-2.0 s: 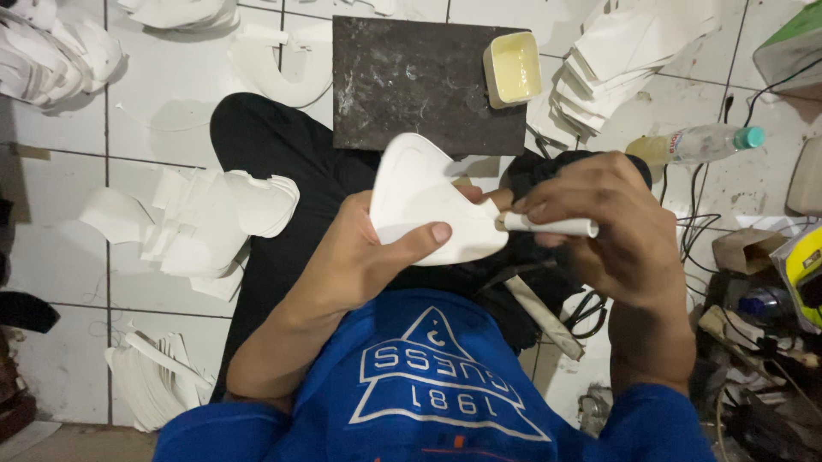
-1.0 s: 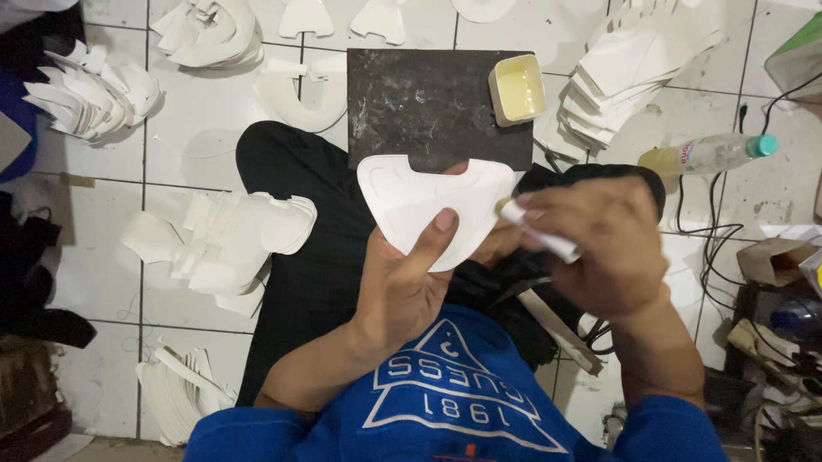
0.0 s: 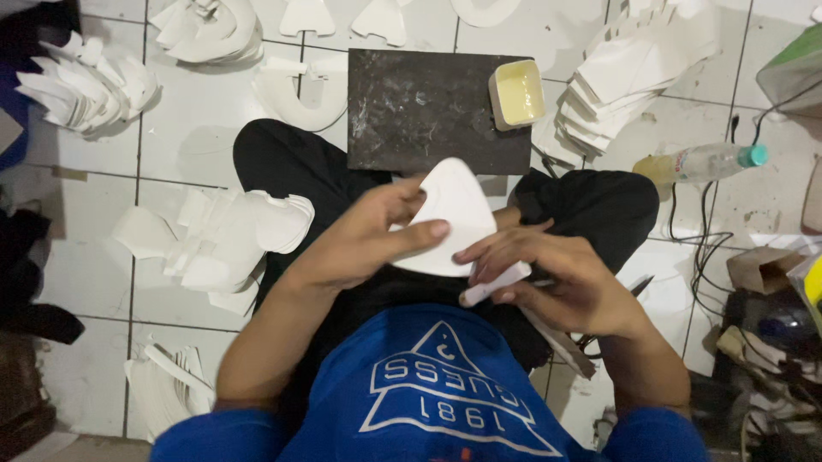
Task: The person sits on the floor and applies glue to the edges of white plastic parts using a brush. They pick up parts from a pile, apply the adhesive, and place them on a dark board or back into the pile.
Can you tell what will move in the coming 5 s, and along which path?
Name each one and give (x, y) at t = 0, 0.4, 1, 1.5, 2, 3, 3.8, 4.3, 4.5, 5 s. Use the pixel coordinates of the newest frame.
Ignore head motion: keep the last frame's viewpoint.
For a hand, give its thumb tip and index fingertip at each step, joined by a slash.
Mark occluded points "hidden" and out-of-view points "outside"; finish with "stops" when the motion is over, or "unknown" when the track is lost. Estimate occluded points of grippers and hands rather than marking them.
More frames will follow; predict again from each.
white glue brush: (495, 284) (525, 232) (523, 248) (522, 237) (532, 236) (533, 87) (554, 81) (536, 139) (579, 142) (520, 185)
white notched triangular part: (450, 221) (450, 269) (444, 256) (446, 248) (434, 225) (405, 186) (403, 185) (417, 187) (428, 205) (428, 213)
left hand: (449, 229)/(464, 188) (461, 268)/(462, 270) (456, 249)/(453, 263) (457, 243)/(472, 250) (460, 239)/(469, 221) (416, 178)/(411, 157) (423, 179)/(414, 156) (446, 180)/(427, 166) (452, 202)/(446, 185) (454, 205)/(456, 177)
right hand: (491, 297)/(482, 285) (517, 242)/(521, 225) (516, 256)/(510, 241) (509, 239)/(509, 223) (521, 227)/(518, 221) (522, 92)/(529, 83) (547, 81)/(555, 75) (529, 144)/(535, 130) (586, 146)/(583, 129) (528, 175)/(511, 182)

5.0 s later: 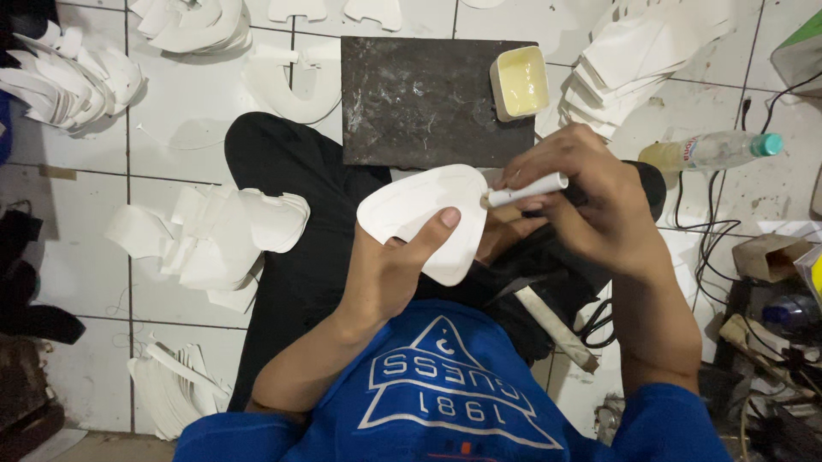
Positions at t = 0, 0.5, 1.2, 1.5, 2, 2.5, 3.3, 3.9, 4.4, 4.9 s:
white glue brush: (525, 191) (522, 203) (537, 201) (513, 212) (517, 219) (531, 214) (509, 238) (493, 231) (554, 208) (658, 147)
white notched triangular part: (428, 219) (430, 214) (434, 210) (431, 204) (428, 191) (430, 180) (427, 179) (441, 185) (424, 173) outside
left hand: (455, 212)/(457, 180) (453, 211)/(458, 176) (458, 229)/(452, 192) (460, 227)/(454, 186) (457, 213)/(447, 169) (455, 201)/(447, 159) (456, 205)/(447, 170) (457, 202)/(469, 199) (452, 189)/(446, 164) outside/(316, 4)
right hand: (534, 181)/(515, 189) (537, 198)/(510, 197) (554, 194)/(532, 188) (522, 204)/(499, 203) (531, 200)/(504, 207) (525, 221)/(535, 205) (509, 236)/(497, 230) (481, 236)/(485, 219) (545, 208)/(548, 197) (661, 144)/(662, 143)

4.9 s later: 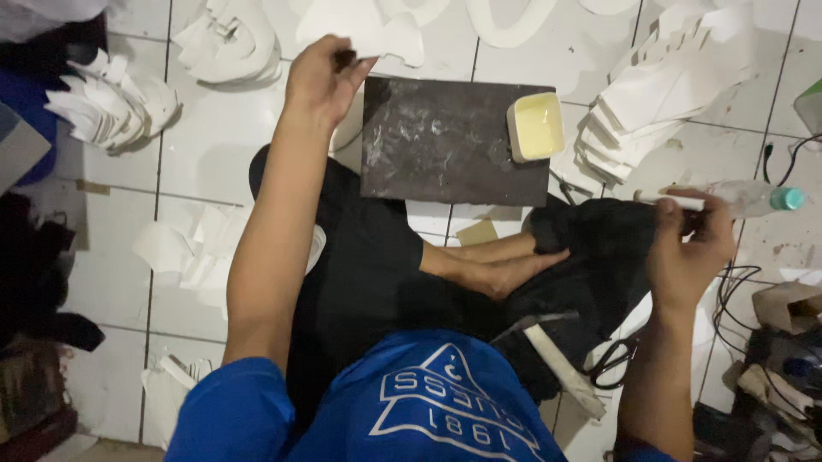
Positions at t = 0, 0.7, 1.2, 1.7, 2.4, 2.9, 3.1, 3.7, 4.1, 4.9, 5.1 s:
white glue brush: (670, 200) (644, 195) (560, 125) (541, 126) (559, 160) (561, 162) (557, 162) (558, 165) (596, 231) (540, 291) (540, 292)
white notched triangular part: (342, 26) (469, 60) (468, 51) stops
white notched triangular part: (294, 251) (294, 251) (294, 251) (294, 251) (293, 239) (291, 246) (289, 246) (310, 233) (399, 203) (451, 243) (448, 240)
left hand: (347, 43)/(343, 48) (464, 70)/(466, 72) (466, 46)/(445, 39) (219, 188)/(225, 187) (302, 235)/(255, 230) (293, 242)/(262, 234) (283, 237)/(275, 243) (323, 241)/(314, 217) (424, 242)/(418, 223) (474, 297)/(465, 303) (471, 296)/(457, 302)
right hand: (674, 197)/(675, 196) (646, 195)/(648, 191) (556, 131)/(560, 114) (534, 136)/(539, 125) (548, 162)/(561, 154) (562, 167)/(567, 160) (558, 164)/(564, 159) (562, 167)/(564, 159) (598, 241)/(613, 214) (550, 290)/(540, 279) (540, 294)/(535, 282)

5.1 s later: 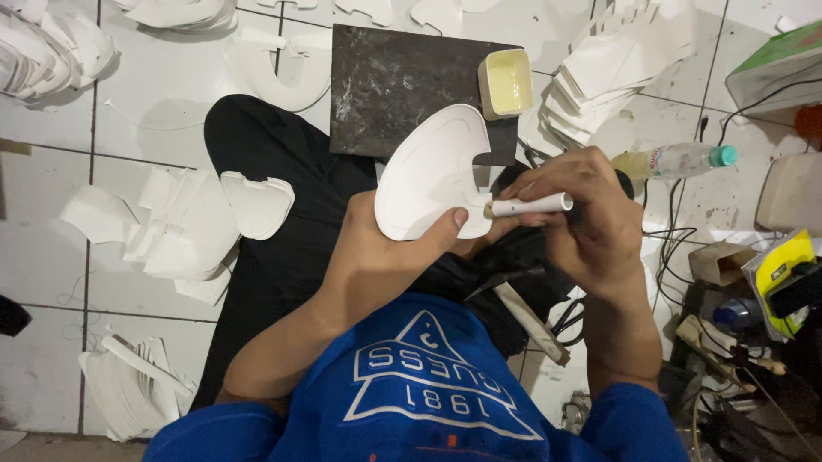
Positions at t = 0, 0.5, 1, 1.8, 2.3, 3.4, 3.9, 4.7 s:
white glue brush: (529, 205) (532, 209) (565, 217) (519, 262) (540, 195) (575, 69) (514, 72) (543, 87)
white notched triangular part: (432, 175) (417, 157) (406, 148) (455, 241) (465, 246) (425, 167) (404, 179) (404, 177)
left hand: (460, 218)/(444, 230) (456, 194)/(450, 159) (408, 161)/(401, 122) (469, 220)/(450, 234) (480, 225)/(498, 210) (422, 152)/(424, 146) (418, 184)/(423, 177) (421, 177)/(421, 175)
right hand: (530, 204)/(523, 198) (544, 203)/(529, 203) (571, 225)/(568, 205) (516, 273)/(501, 256) (556, 189)/(535, 186) (570, 66)/(574, 63) (508, 79)/(508, 72) (541, 91)/(539, 85)

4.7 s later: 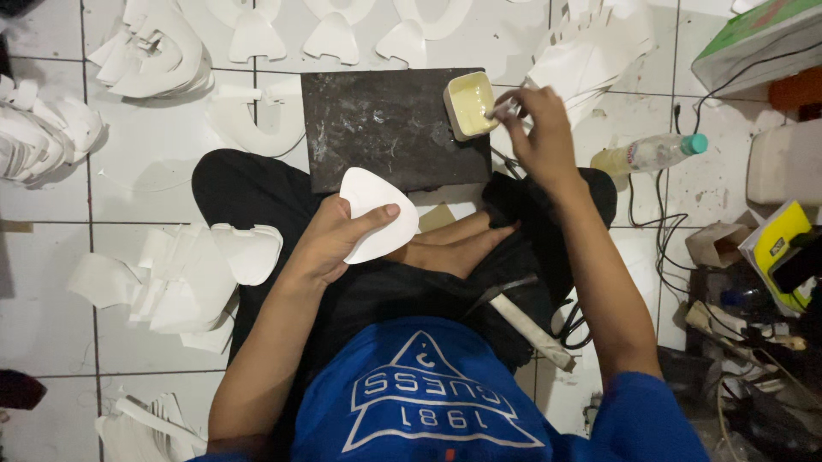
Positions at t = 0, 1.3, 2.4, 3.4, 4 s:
white glue brush: (503, 109) (544, 158) (476, 204) (476, 194) (485, 217)
white notched triangular part: (378, 216) (416, 218) (427, 238) (433, 247) (417, 237)
left hand: (397, 211)/(399, 208) (432, 223)/(411, 233) (445, 243)/(442, 245) (450, 251)/(441, 259) (436, 236)/(445, 223)
right hand: (502, 113)/(499, 108) (546, 165)/(543, 142) (483, 203)/(464, 194) (488, 184)/(464, 187) (496, 216)/(472, 203)

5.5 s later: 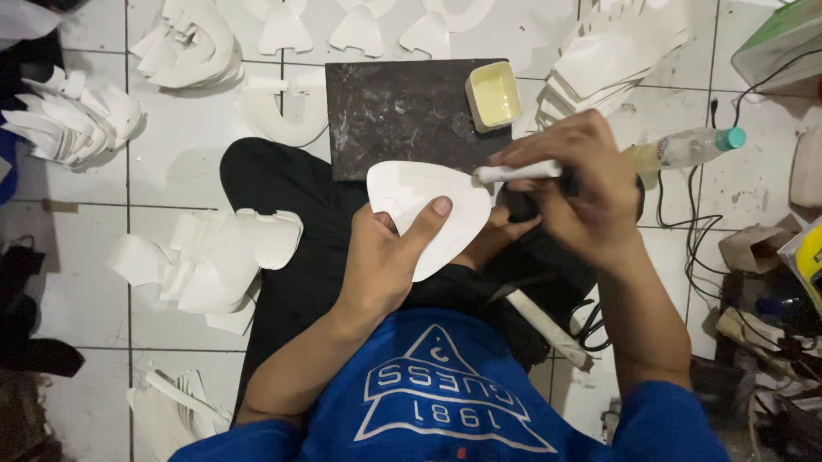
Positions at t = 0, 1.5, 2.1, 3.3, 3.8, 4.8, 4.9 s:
white glue brush: (518, 172) (506, 82) (525, 118) (528, 130) (527, 181) (506, 190) (501, 202)
white notched triangular part: (428, 214) (367, 186) (372, 176) (404, 182) (438, 219) (425, 206) (422, 207)
left hand: (445, 204)/(451, 190) (383, 187)/(369, 160) (389, 165)/(377, 153) (425, 171)/(412, 150) (465, 207)/(455, 191) (443, 209)/(440, 173) (442, 209)/(439, 173)
right hand: (517, 169)/(510, 164) (502, 88)/(503, 81) (514, 123)/(526, 112) (522, 133)/(530, 124) (517, 190)/(523, 170) (522, 184)/(501, 181) (505, 203)/(498, 195)

